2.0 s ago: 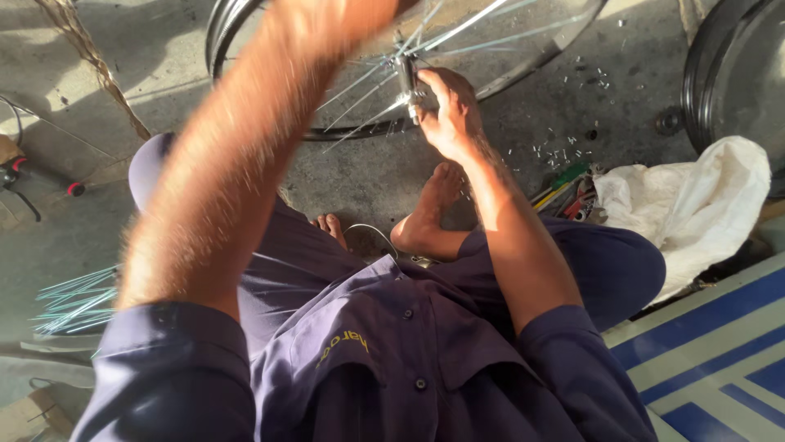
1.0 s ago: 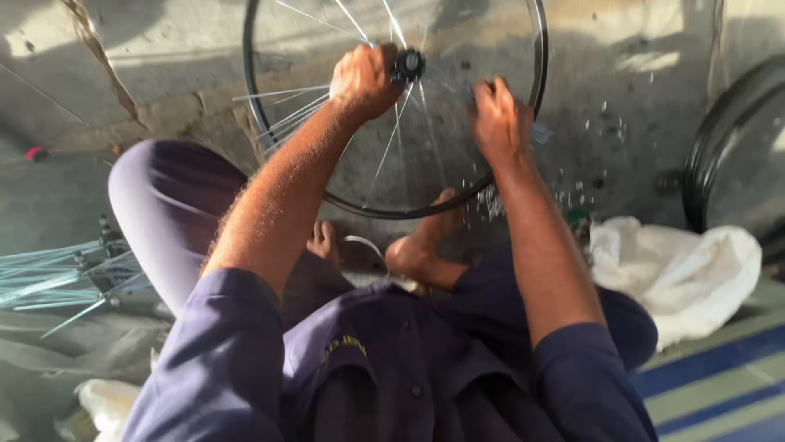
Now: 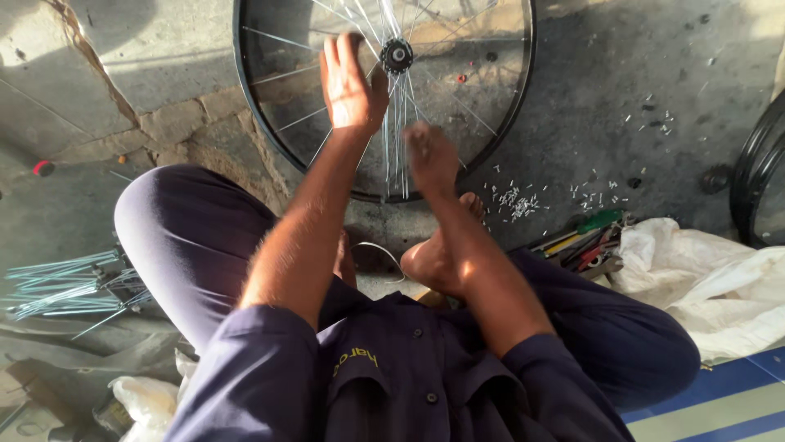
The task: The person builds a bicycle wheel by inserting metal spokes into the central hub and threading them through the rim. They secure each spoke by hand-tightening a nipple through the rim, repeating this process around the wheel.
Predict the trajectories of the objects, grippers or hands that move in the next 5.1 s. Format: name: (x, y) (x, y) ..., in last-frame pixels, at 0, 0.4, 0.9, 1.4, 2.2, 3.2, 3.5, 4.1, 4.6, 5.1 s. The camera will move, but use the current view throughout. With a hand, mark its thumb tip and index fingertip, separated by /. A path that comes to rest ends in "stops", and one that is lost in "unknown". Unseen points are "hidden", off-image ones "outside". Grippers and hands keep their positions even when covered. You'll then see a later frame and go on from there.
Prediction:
black bicycle wheel with hub and spokes: (392, 61) (392, 61) (392, 61) (392, 61) (392, 61) (392, 61) (392, 61) (378, 125) (373, 116) (395, 86)
left hand: (379, 69)/(363, 31) (399, 104)/(377, 69) (398, 107)/(375, 65) (388, 99)/(375, 80) (394, 101)/(390, 104) (392, 107)/(374, 88) (402, 121)/(406, 131) (413, 129)/(393, 125) (415, 143)/(398, 123) (430, 172)/(418, 160)
right hand: (398, 138)/(414, 128) (415, 82)/(420, 67) (425, 77)/(428, 62) (411, 102)/(422, 84) (399, 121)/(401, 118) (396, 146)/(406, 130) (398, 181)/(397, 170) (468, 162)/(480, 157) (466, 161)/(478, 149) (469, 157)/(490, 143)

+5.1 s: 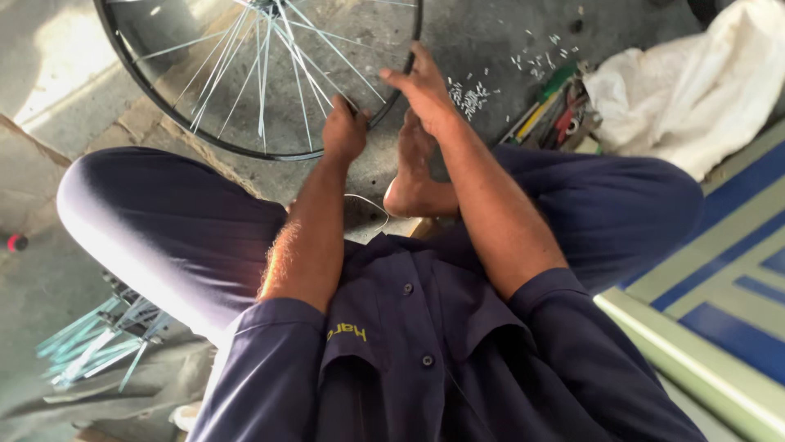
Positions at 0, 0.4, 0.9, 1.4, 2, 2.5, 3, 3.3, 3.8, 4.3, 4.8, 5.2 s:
black bicycle wheel with hub and spokes: (261, 43) (262, 47) (275, 35) (292, 51) (295, 70) (294, 84) (292, 80) (284, 64) (293, 62) (288, 58) (290, 58) (299, 56)
handful of small silver spoke nipples: (469, 99) (469, 99) (469, 99) (451, 77) (452, 98) (458, 100) (458, 100) (451, 87) (434, 86) (451, 98) (482, 112) hidden
left hand: (364, 109)/(346, 104) (364, 106)/(349, 106) (374, 94)/(360, 92) (380, 91)/(364, 92) (381, 87)/(367, 90) (381, 86)/(368, 88) (382, 86)/(370, 89) (377, 84)/(362, 85) (378, 95)/(366, 90) stops
right hand: (383, 74)/(401, 43) (533, 96)/(523, 94) (470, 131)/(479, 98) (422, 121)/(432, 62) (456, 112)/(447, 96) (482, 10)/(484, 2) outside (431, 127)/(463, 67) (431, 118)/(414, 91) (450, 110)/(440, 98) (504, 73)/(496, 55) (558, 37)/(545, 20)

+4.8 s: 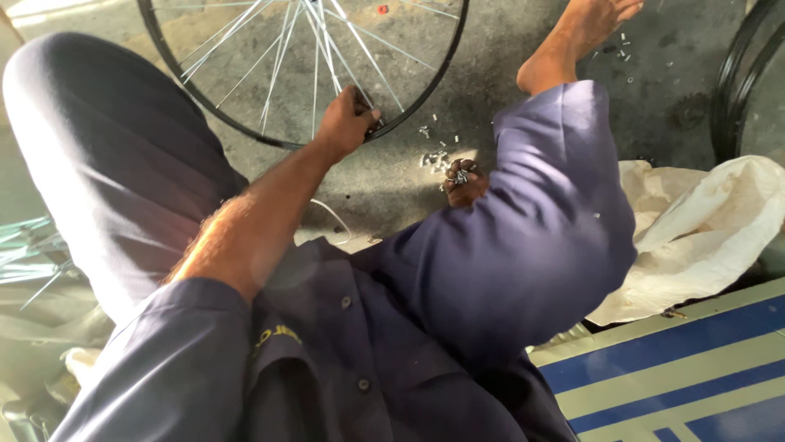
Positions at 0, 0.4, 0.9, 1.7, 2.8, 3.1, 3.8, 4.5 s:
black bicycle wheel with hub and spokes: (304, 39) (319, 40) (287, 48) (277, 39) (286, 38) (286, 40) (270, 28) outside
handful of small silver spoke nipples: (460, 176) hidden hidden (396, 119) (398, 105) (400, 104) (409, 109) (406, 113)
left hand: (376, 112)/(365, 103) (377, 113)/(364, 104) (366, 109)/(357, 97) (379, 81)/(363, 69) (379, 75)/(365, 64) (381, 75)/(365, 65) (373, 70)/(372, 59) (388, 89)/(383, 92)
right hand: (493, 151)/(493, 133) (548, 143)/(544, 123) (643, 159)/(623, 142) (409, 99)/(409, 97) (399, 100)/(404, 94) (395, 102)/(401, 94) (401, 106)/(406, 96) (403, 105)/(404, 100)

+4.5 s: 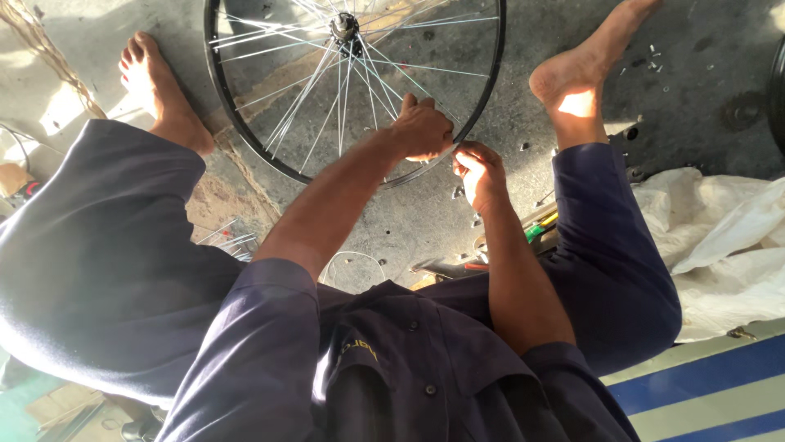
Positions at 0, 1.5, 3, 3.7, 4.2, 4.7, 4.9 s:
black bicycle wheel with hub and spokes: (351, 52) (350, 77) (346, 95) (345, 96) (347, 92) (345, 85) (344, 86)
left hand: (449, 143)/(443, 146) (409, 120)/(390, 105) (440, 122)/(429, 112) (438, 125)/(427, 118) (439, 125)/(428, 119) (442, 127)/(430, 111) (443, 125)/(429, 112)
right hand: (461, 155)/(462, 150) (463, 153)/(459, 146) (447, 144)/(453, 140) (443, 148)/(448, 143) (446, 147)/(454, 144) (445, 146)/(449, 140) (442, 147)/(447, 140)

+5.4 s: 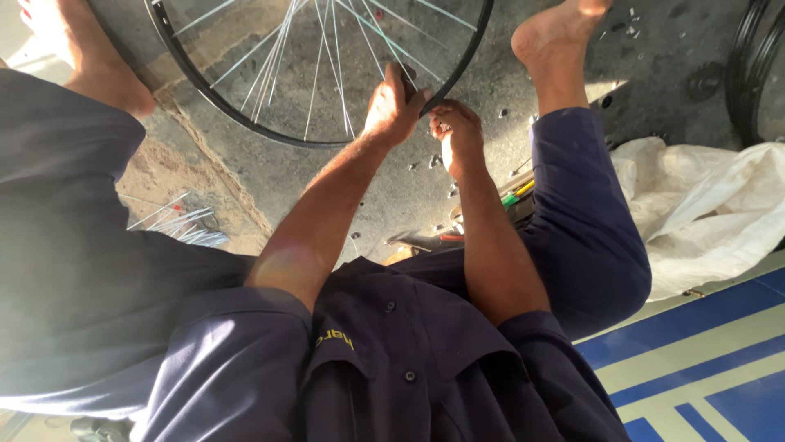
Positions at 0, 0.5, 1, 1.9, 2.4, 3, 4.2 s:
black bicycle wheel with hub and spokes: (319, 39) outside outside (333, 6) (333, 6) (337, 21) (324, 45)
handful of small silver spoke nipples: (446, 124) (447, 125) (450, 127) (461, 125) (463, 122) (464, 122) (473, 117)
left hand: (427, 92)/(409, 76) (428, 97)/(411, 82) (426, 100)/(412, 85) (265, 21)/outside (304, 34)/(298, 19) (368, 55)/(365, 59) (429, 99)/(417, 92)
right hand: (437, 115)/(435, 107) (440, 118)/(443, 110) (440, 119)/(440, 111) (452, 110)/(461, 106) (452, 108)/(462, 111) (454, 108)/(458, 102) (461, 104)/(468, 96)

